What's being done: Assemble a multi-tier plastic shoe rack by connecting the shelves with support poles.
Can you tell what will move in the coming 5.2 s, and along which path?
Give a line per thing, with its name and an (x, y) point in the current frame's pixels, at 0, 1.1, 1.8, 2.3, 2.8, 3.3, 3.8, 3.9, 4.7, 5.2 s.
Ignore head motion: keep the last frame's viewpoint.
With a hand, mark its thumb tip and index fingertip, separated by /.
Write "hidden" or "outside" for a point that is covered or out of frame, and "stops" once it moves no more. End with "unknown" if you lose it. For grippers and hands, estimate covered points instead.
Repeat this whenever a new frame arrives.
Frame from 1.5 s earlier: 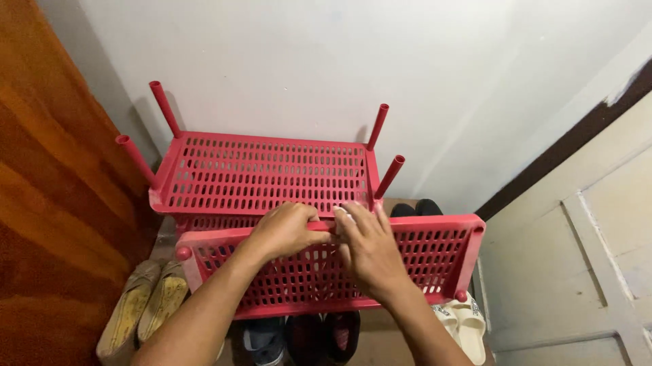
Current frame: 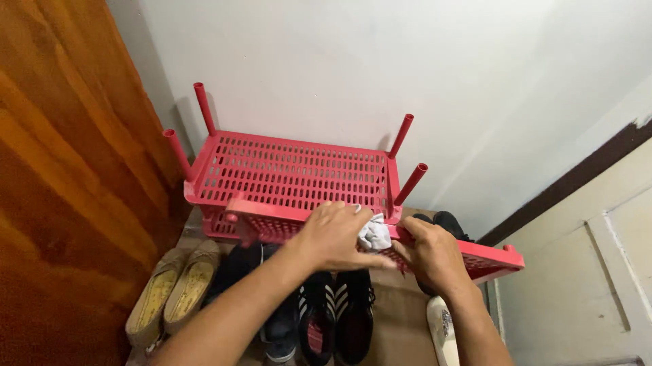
red perforated plastic shelf: (372, 249) (382, 270) (372, 258) (365, 258) (368, 253) (365, 239) (362, 225) (363, 228) (369, 258) (365, 257)
white cleaning cloth: (374, 234) (277, 164) (273, 174) (364, 232) (264, 178) (267, 215) (343, 256) (317, 232) (290, 200) (281, 174)
left hand: (384, 272)/(363, 229) (289, 174)/(279, 158) (280, 183)/(262, 158) (361, 237)/(364, 215) (269, 183)/(260, 157) (273, 222)/(264, 198) (342, 267)/(339, 250) (316, 243)/(309, 227) (289, 211)/(285, 197) (283, 180)/(276, 167)
right hand: (392, 243)/(406, 234) (408, 243)/(415, 245) (412, 231)/(409, 233) (397, 231)/(393, 235) (406, 230)/(400, 234) (412, 215)/(404, 218) (412, 210)/(405, 215) (413, 212)/(406, 216) (388, 224)/(387, 219) (380, 236)/(384, 222)

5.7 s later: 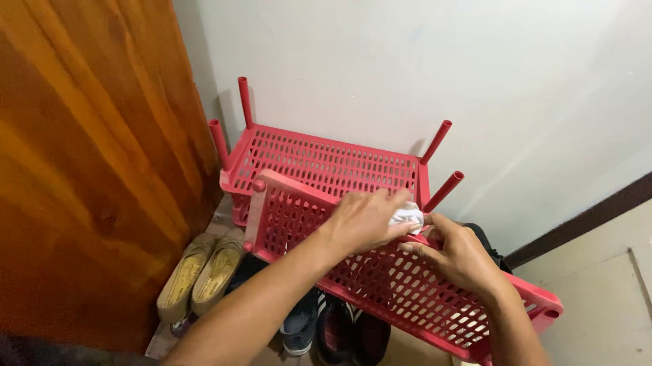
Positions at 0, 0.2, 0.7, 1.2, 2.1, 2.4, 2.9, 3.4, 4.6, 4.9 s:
red perforated plastic shelf: (392, 272) (389, 272) (385, 254) (378, 264) (347, 272) (348, 255) (362, 252) (371, 219) (387, 178) (373, 140)
white cleaning cloth: (407, 218) (398, 210) (396, 210) (392, 224) (488, 211) (489, 207) (414, 234) (398, 285) (414, 312) (414, 312)
left hand: (415, 225)/(404, 200) (409, 221)/(388, 195) (411, 231)/(376, 196) (382, 233)/(373, 221) (349, 226)/(344, 232) (342, 218)/(339, 223) (351, 215)/(344, 220) (373, 212)/(352, 195) (245, 121)/(209, 97) (223, 135)/(231, 136)
right hand: (404, 245)/(419, 226) (398, 244)/(415, 212) (399, 230)/(399, 210) (395, 236)/(387, 222) (486, 229)/(492, 212) (488, 225)/(493, 208) (425, 252)/(427, 231) (411, 293)/(406, 283) (529, 218)/(519, 234) (522, 176)/(510, 180)

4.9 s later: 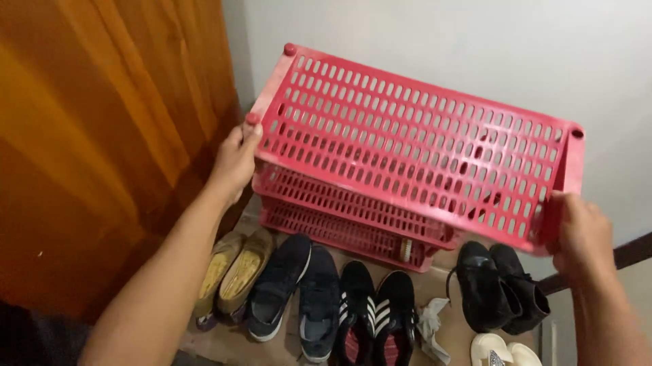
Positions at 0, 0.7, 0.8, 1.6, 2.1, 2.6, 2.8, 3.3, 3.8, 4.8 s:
red perforated plastic shelf: (410, 145) (383, 123) (379, 124) (376, 127) (374, 128) (374, 130) (378, 128) (383, 136) (376, 135) (375, 135)
left hand: (257, 128)/(264, 129) (252, 107)/(255, 113) (253, 109)/(254, 115) (253, 110)/(252, 119) (254, 114)/(251, 122) (254, 116)/(245, 118) (247, 116)/(245, 122) (247, 125)/(253, 130) (244, 120)/(254, 127) (244, 115)/(259, 122)
right hand: (565, 195)/(551, 198) (524, 168)/(515, 177) (517, 171)/(508, 179) (505, 173)/(494, 182) (500, 176)/(490, 185) (498, 178)/(489, 187) (502, 168)/(535, 164) (275, 167)/(269, 131) (276, 151)/(262, 129) (277, 156)/(264, 136)

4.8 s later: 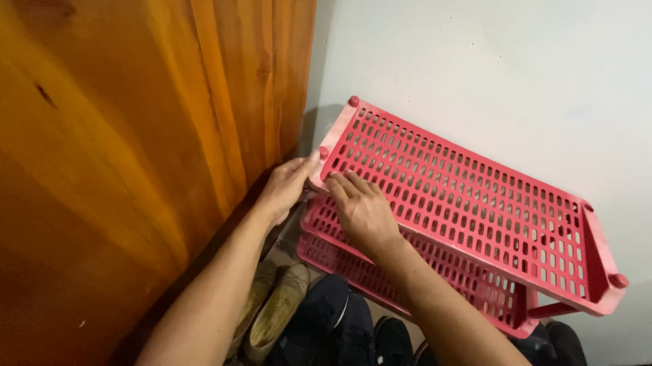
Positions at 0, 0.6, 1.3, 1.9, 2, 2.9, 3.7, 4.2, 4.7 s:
red perforated plastic shelf: (464, 201) (464, 195) (455, 192) (456, 196) (455, 194) (456, 193) (456, 192) (441, 185) (418, 185)
left hand: (314, 155)/(326, 159) (326, 120)/(328, 141) (356, 95)/(350, 115) (356, 94)/(349, 113) (356, 96)/(351, 113) (354, 93)/(354, 107) (356, 94)/(350, 110) (388, 105)/(366, 96) (557, 199)/(550, 187)
right hand: (344, 204)/(332, 179) (336, 180)/(341, 158) (366, 115)/(364, 97) (365, 109)/(365, 98) (365, 106)/(363, 98) (362, 103)/(365, 94) (363, 104)/(364, 99) (465, 133)/(473, 116) (581, 219)/(572, 209)

